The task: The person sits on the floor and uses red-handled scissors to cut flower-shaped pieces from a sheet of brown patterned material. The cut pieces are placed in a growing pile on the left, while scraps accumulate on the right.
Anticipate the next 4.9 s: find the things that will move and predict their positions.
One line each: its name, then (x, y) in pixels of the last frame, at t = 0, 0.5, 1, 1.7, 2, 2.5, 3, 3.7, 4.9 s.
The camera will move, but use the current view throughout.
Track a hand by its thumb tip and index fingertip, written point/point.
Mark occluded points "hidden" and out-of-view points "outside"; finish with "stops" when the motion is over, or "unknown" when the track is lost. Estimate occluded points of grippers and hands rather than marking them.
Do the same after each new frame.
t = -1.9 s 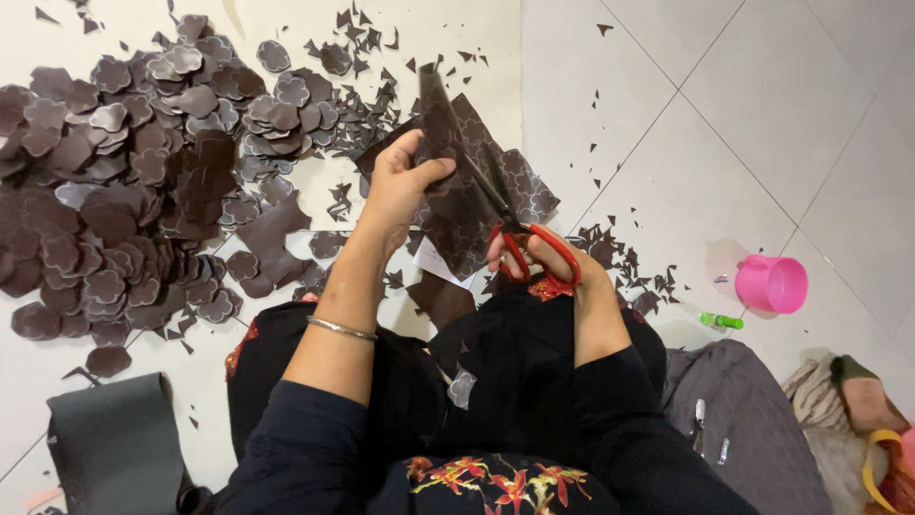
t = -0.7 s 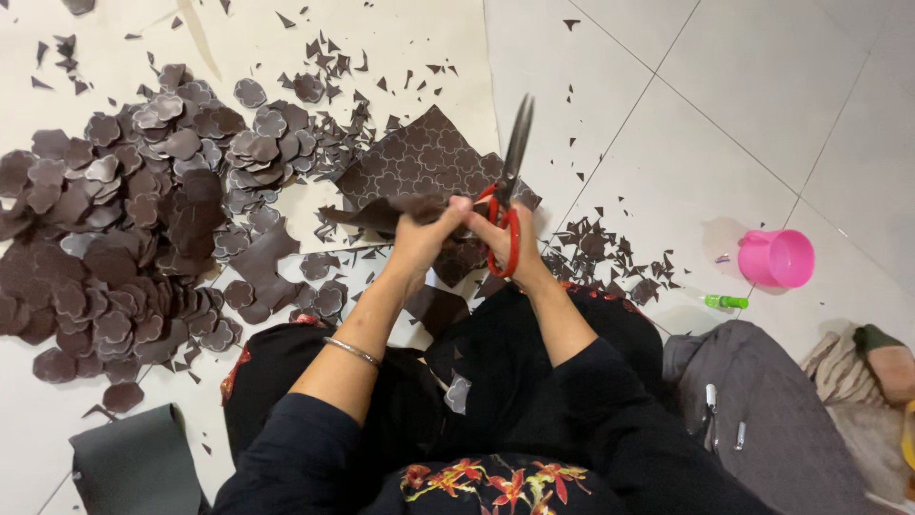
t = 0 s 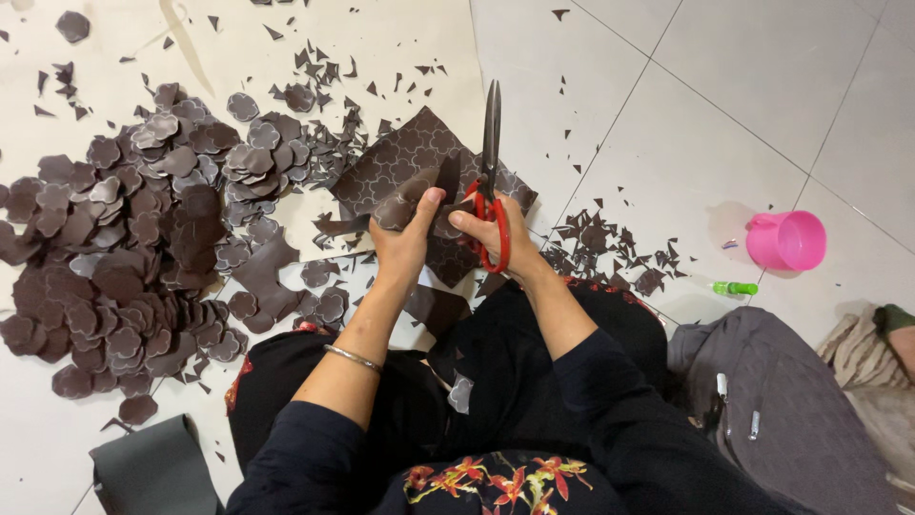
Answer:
red-handled scissors: (488, 189) (483, 200) (434, 250) (440, 246) (440, 247) (439, 246) (440, 247) (435, 247) (520, 192)
long brown leather-like sheet: (405, 200) (379, 185) (370, 178) (374, 181) (377, 180) (379, 177) (381, 176) (381, 175) (392, 203)
left hand: (436, 194)/(435, 185) (372, 158)/(385, 152) (358, 151)/(389, 142) (363, 154)/(399, 162) (371, 155)/(400, 161) (369, 154)/(404, 164) (370, 155)/(405, 165) (369, 155)/(409, 161) (444, 193)/(441, 186)
right hand: (453, 215)/(464, 212) (467, 215)/(461, 239) (435, 266)/(437, 291) (442, 259)/(442, 287) (440, 261)/(442, 285) (440, 262)/(447, 283) (440, 258)/(450, 286) (446, 254)/(446, 289) (470, 210)/(481, 211)

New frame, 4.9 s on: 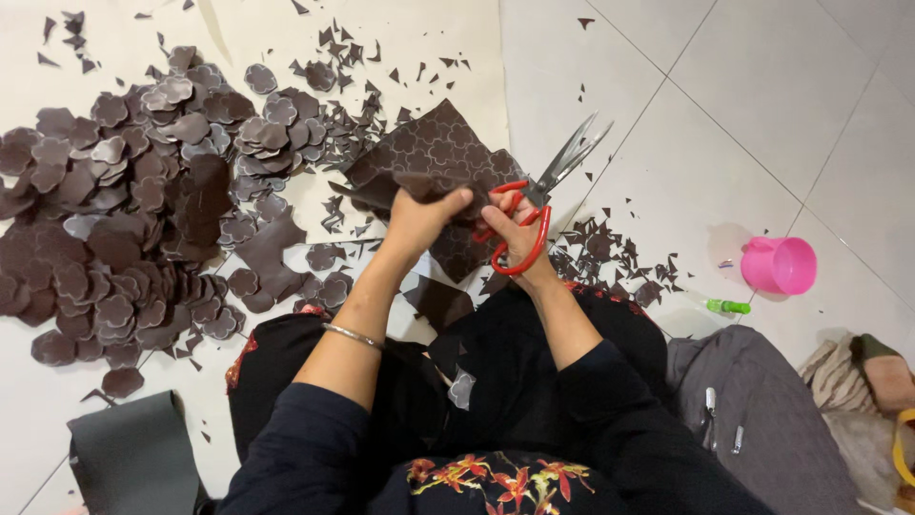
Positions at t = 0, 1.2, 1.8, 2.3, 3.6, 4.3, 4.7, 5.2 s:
red-handled scissors: (538, 193) (465, 218) (462, 221) (463, 219) (474, 213) stops
long brown leather-like sheet: (410, 192) (304, 175) stops
left hand: (463, 186)/(458, 180) (438, 167)/(435, 153) (445, 173)/(433, 159) (445, 174)/(436, 160) (434, 167)/(433, 155) (447, 176)/(437, 156) stops
right hand: (486, 207)/(496, 208) (454, 237)/(444, 237) (453, 239)/(443, 244) (480, 238)/(455, 252) (482, 231)/(464, 246) (479, 232)/(457, 243) (492, 235)/(469, 250) (489, 235)/(474, 254)

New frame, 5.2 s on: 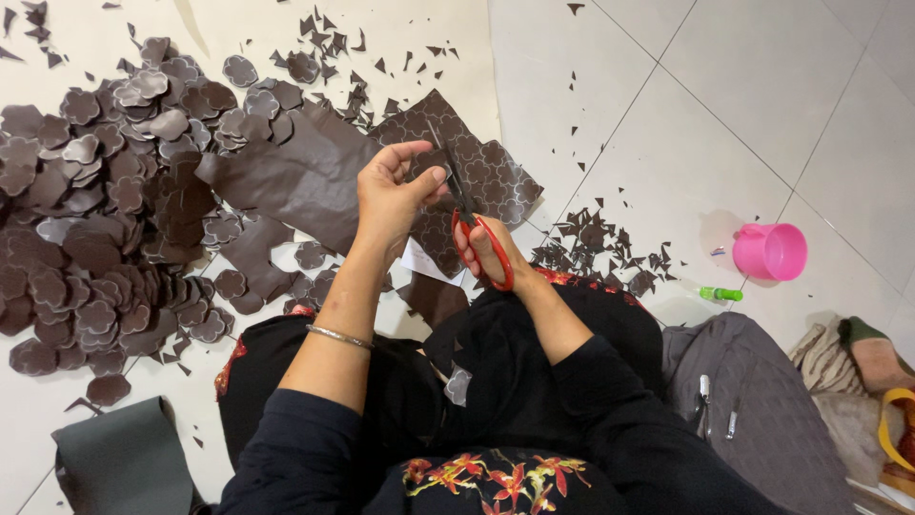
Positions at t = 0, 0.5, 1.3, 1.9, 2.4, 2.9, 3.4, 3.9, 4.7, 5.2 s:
right hand: (482, 230)/(467, 249) (491, 228)/(482, 249) (485, 225)/(471, 243) (486, 210)/(468, 236) (483, 228)/(460, 238) (486, 231)/(464, 242) (490, 232)/(477, 248) (490, 231)/(479, 249) (494, 231)/(492, 250) (480, 232)/(455, 232)

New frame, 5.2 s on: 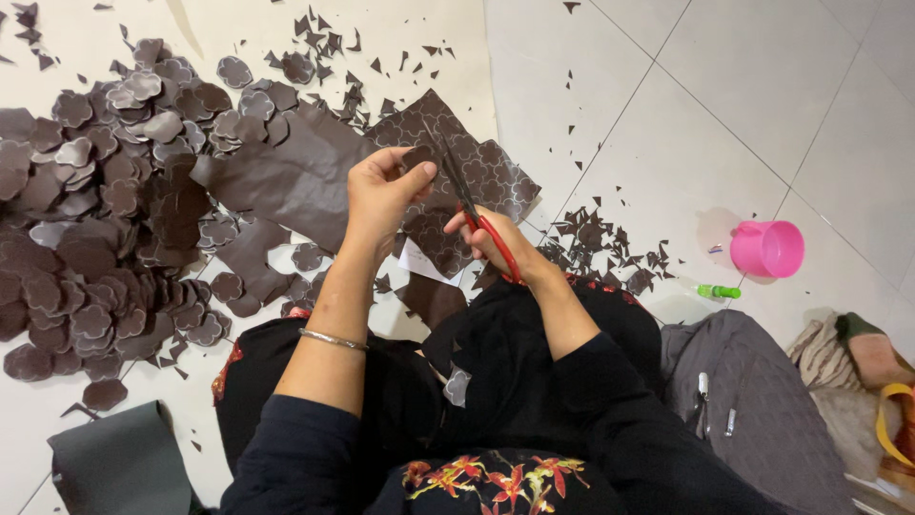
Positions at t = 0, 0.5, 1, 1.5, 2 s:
small brown flower cutout: (417, 157) (427, 163) (426, 161) (424, 166) (438, 171)
right hand: (478, 233)/(453, 232) (485, 230)/(453, 238) (492, 230)/(477, 245) (485, 229)/(473, 247) (464, 212)/(456, 217)

